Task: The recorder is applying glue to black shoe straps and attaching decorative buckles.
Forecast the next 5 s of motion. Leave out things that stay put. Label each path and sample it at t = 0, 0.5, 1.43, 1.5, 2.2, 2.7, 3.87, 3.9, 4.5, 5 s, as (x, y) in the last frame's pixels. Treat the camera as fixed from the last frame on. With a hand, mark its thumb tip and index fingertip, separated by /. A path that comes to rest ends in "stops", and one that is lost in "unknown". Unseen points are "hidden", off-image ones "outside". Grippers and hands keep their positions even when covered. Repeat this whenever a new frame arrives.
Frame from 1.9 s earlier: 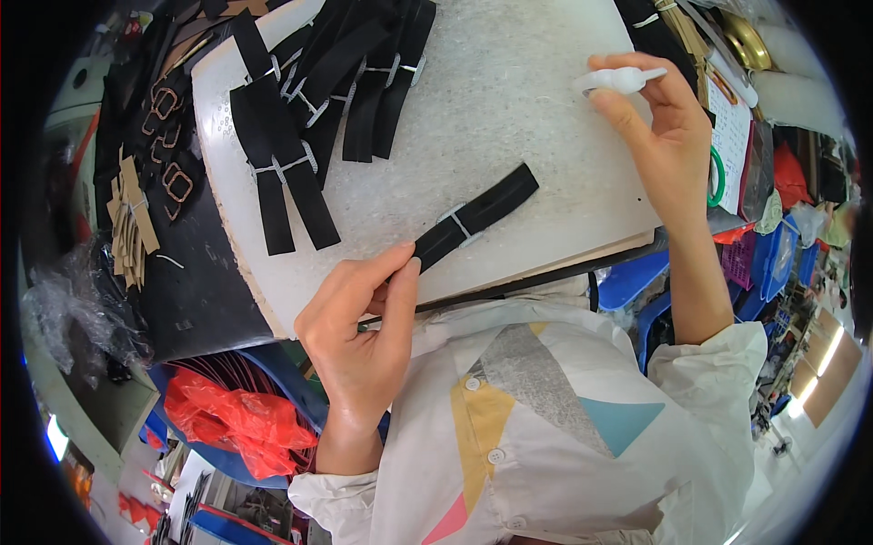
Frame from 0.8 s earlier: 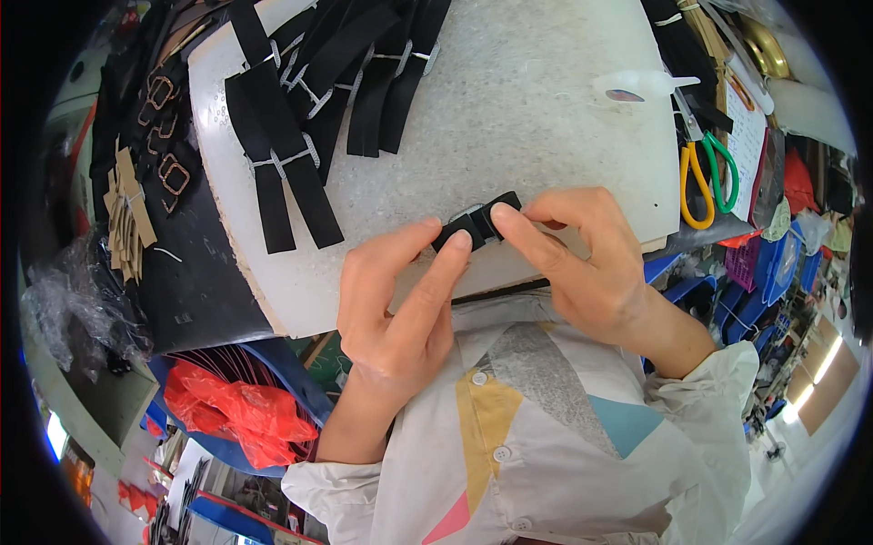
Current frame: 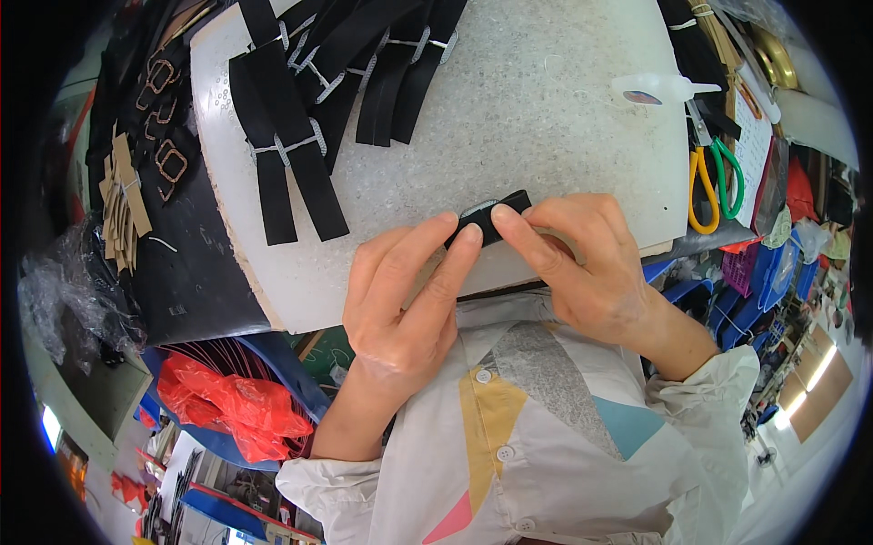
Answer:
small white glue bottle: (663, 89) (663, 89) (663, 89) (663, 89) (663, 89) (663, 89) (620, 182) (603, 182) (558, 175) (666, 115)
black strap with buckle: (487, 221) (485, 218) (488, 209) (491, 210) (482, 222) (339, 182) hidden hidden hidden hidden
black strap with buckle: (303, 143) (303, 143) (303, 143) (303, 143) (303, 143) (303, 143) (480, 185) (480, 185) (484, 187) (486, 188)
left hand: (443, 275)/(472, 229) (497, 285)/(456, 233) (507, 280)/(460, 228) (507, 279)/(462, 229) (405, 212)/(429, 185) (308, 215)/(299, 185) (437, 238)/(428, 216) stops
right hand: (536, 265)/(501, 213) (534, 249)/(512, 216) (540, 255)/(514, 222) (541, 257)/(514, 227) (535, 209)/(499, 164) (518, 209)/(496, 158) (627, 187)/(636, 146) (617, 192)/(620, 154) (604, 227)/(578, 158) (633, 134)/(649, 98)

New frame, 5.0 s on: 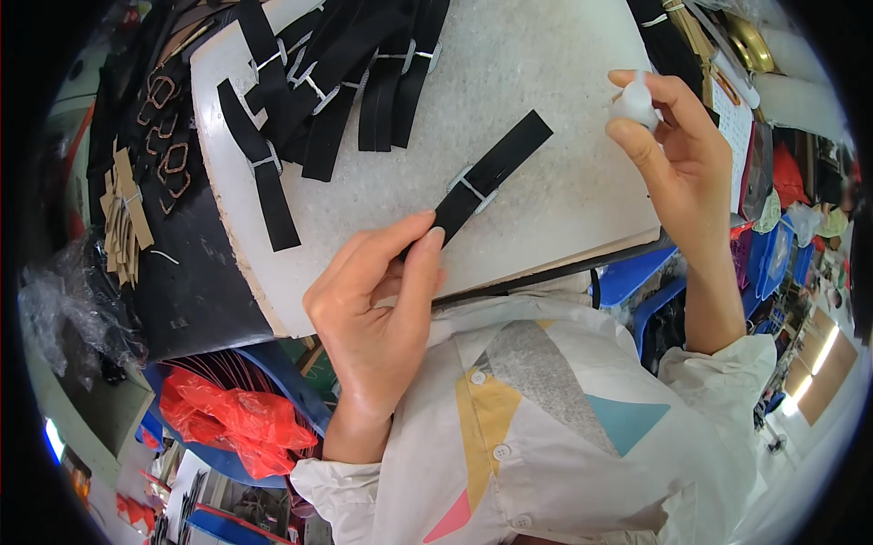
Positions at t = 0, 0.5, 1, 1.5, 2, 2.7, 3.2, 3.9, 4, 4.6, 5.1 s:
small white glue bottle: (634, 105) (628, 85) stops
black strap with buckle: (472, 189) (466, 193) (466, 200) (465, 207) (467, 205) (464, 203) (483, 191) (470, 203) (466, 201) (226, 155) hidden
left hand: (430, 241)/(423, 218) (405, 245)/(406, 226) (443, 221)/(439, 202) (431, 260)/(450, 212) (439, 245)/(454, 209) (432, 250)/(433, 221) (447, 272)/(451, 226) (423, 225)/(435, 184) (409, 207)/(419, 177) (207, 184)/(208, 167) (297, 222)/(258, 219)
right hand: (606, 127)/(619, 91) (589, 154)/(600, 124) (514, 214)/(503, 181) (521, 240)/(490, 193) (522, 241)/(491, 192) (516, 232)/(494, 201) (535, 215)/(504, 202) (530, 197)/(492, 167) (520, 193)/(487, 153) (532, 205)/(510, 149) (616, 102)/(643, 50)

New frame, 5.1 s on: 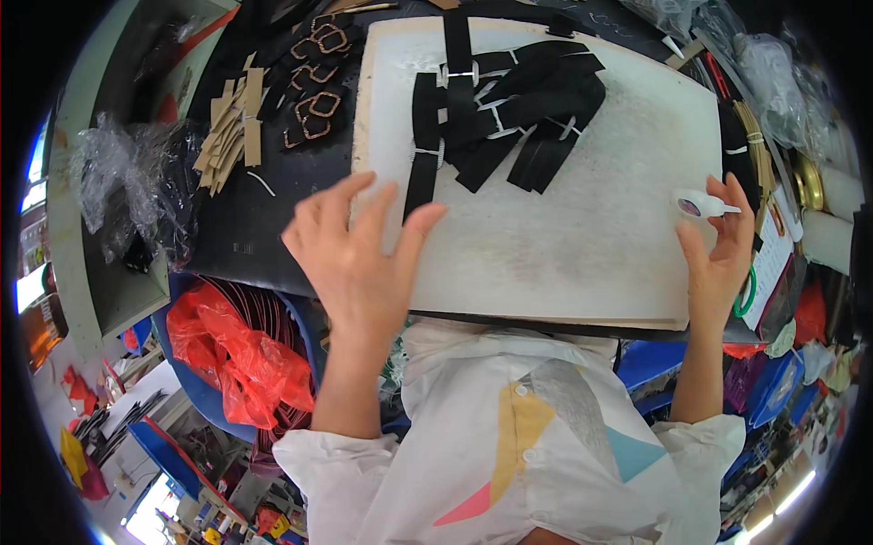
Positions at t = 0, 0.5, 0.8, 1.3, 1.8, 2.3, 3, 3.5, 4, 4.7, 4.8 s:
small white glue bottle: (703, 204) (731, 239) (646, 263) (624, 252) (612, 259) (623, 257) (711, 207) (704, 205) stops
black strap with buckle: (427, 151) (576, 251) (584, 251) (581, 249) (581, 249) (582, 249) (577, 262) (575, 263) (573, 261) stops
left hand: (420, 209)/(390, 191) (505, 267)/(500, 234) (528, 271)/(524, 249) (525, 274)/(523, 250) (524, 276)/(526, 253) (524, 276)/(524, 250) (516, 282)/(520, 261) (515, 277)/(527, 259) (518, 287)/(550, 266) (505, 297)/(547, 264) (505, 296)/(547, 263)
right hand: (689, 212)/(721, 178) (709, 238)/(720, 204) (651, 273)/(658, 249) (636, 295)/(635, 250) (630, 309)/(628, 257) (641, 309)/(641, 254) (690, 211)/(705, 185) (616, 253)/(626, 238) (587, 299)/(580, 262) (580, 307)/(573, 259) (581, 307)/(574, 260)

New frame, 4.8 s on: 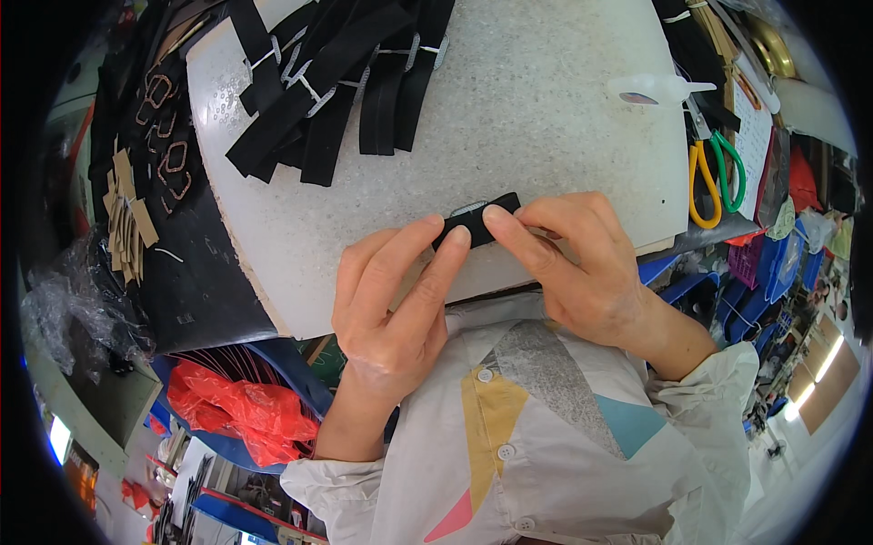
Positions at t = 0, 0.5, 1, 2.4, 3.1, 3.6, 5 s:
small white glue bottle: (657, 90) (657, 90) (657, 90) (657, 90) (653, 103) (694, 129) (541, 178)
black strap with buckle: (476, 225) (473, 223) (493, 219) (222, 145) hidden hidden hidden
black strap with buckle: (311, 90) (311, 90) (311, 90) (311, 90) (311, 90) (435, 171) (487, 184)
left hand: (433, 280)/(460, 230) (433, 270)/(449, 237) (455, 286)/(462, 247) (199, 167)/(200, 152) (276, 169)/(249, 161) (362, 204)/(358, 195) (442, 245)/(434, 212)
right hand: (530, 263)/(495, 214) (519, 256)/(498, 221) (525, 257)/(511, 227) (544, 214)/(529, 134) (597, 114)/(609, 70) (636, 135)/(654, 76) (596, 235)/(567, 171)

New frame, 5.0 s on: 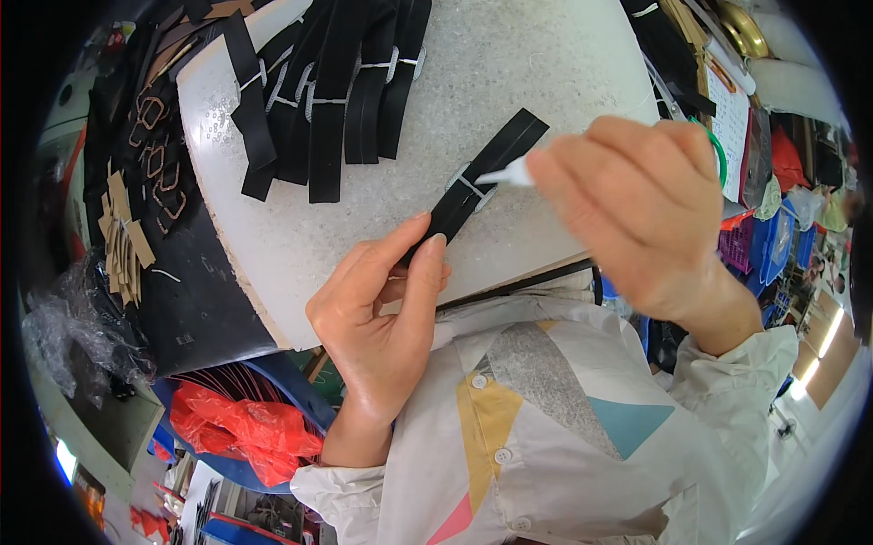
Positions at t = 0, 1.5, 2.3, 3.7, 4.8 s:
small white glue bottle: (518, 173) (621, 77) stops
black strap with buckle: (471, 187) (470, 214) (471, 213) (479, 206) (452, 238)
left hand: (431, 248)/(421, 217) (453, 244)/(450, 217) (441, 259)/(459, 223) (499, 273)/(452, 228) (411, 246)/(402, 209)
right hand: (578, 226)/(544, 166) (511, 230)/(497, 194) (521, 252)/(489, 203) (526, 250)/(501, 206) (501, 217)/(465, 168)

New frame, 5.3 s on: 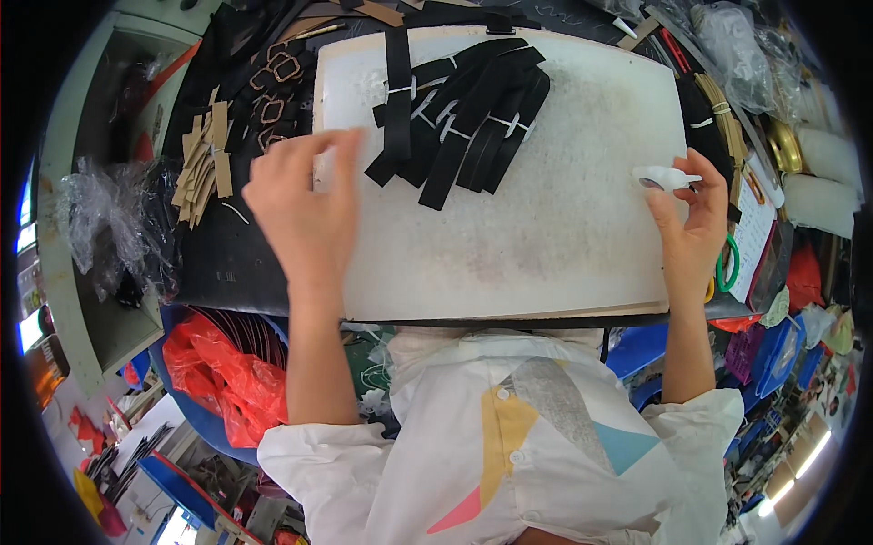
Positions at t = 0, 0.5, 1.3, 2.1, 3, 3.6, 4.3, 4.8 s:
small white glue bottle: (664, 178) (708, 208) (564, 238) (671, 180) stops
black strap with buckle: (398, 90) (540, 193) (534, 236) (535, 242) (528, 244) (526, 244) (524, 246) (537, 246)
left hand: (358, 138)/(333, 138) (483, 223)/(479, 202) (497, 271)/(498, 248) (490, 276)/(484, 248) (499, 272)/(517, 245) (496, 268)/(517, 246) (499, 272)/(500, 257) (527, 301)/(506, 255)
right hand: (652, 186)/(684, 154) (686, 203)/(691, 178) (594, 281)/(582, 231) (649, 189)/(664, 161) (563, 278)/(558, 238) (560, 287)/(547, 237) (554, 282)/(545, 246) (565, 277)/(553, 249)

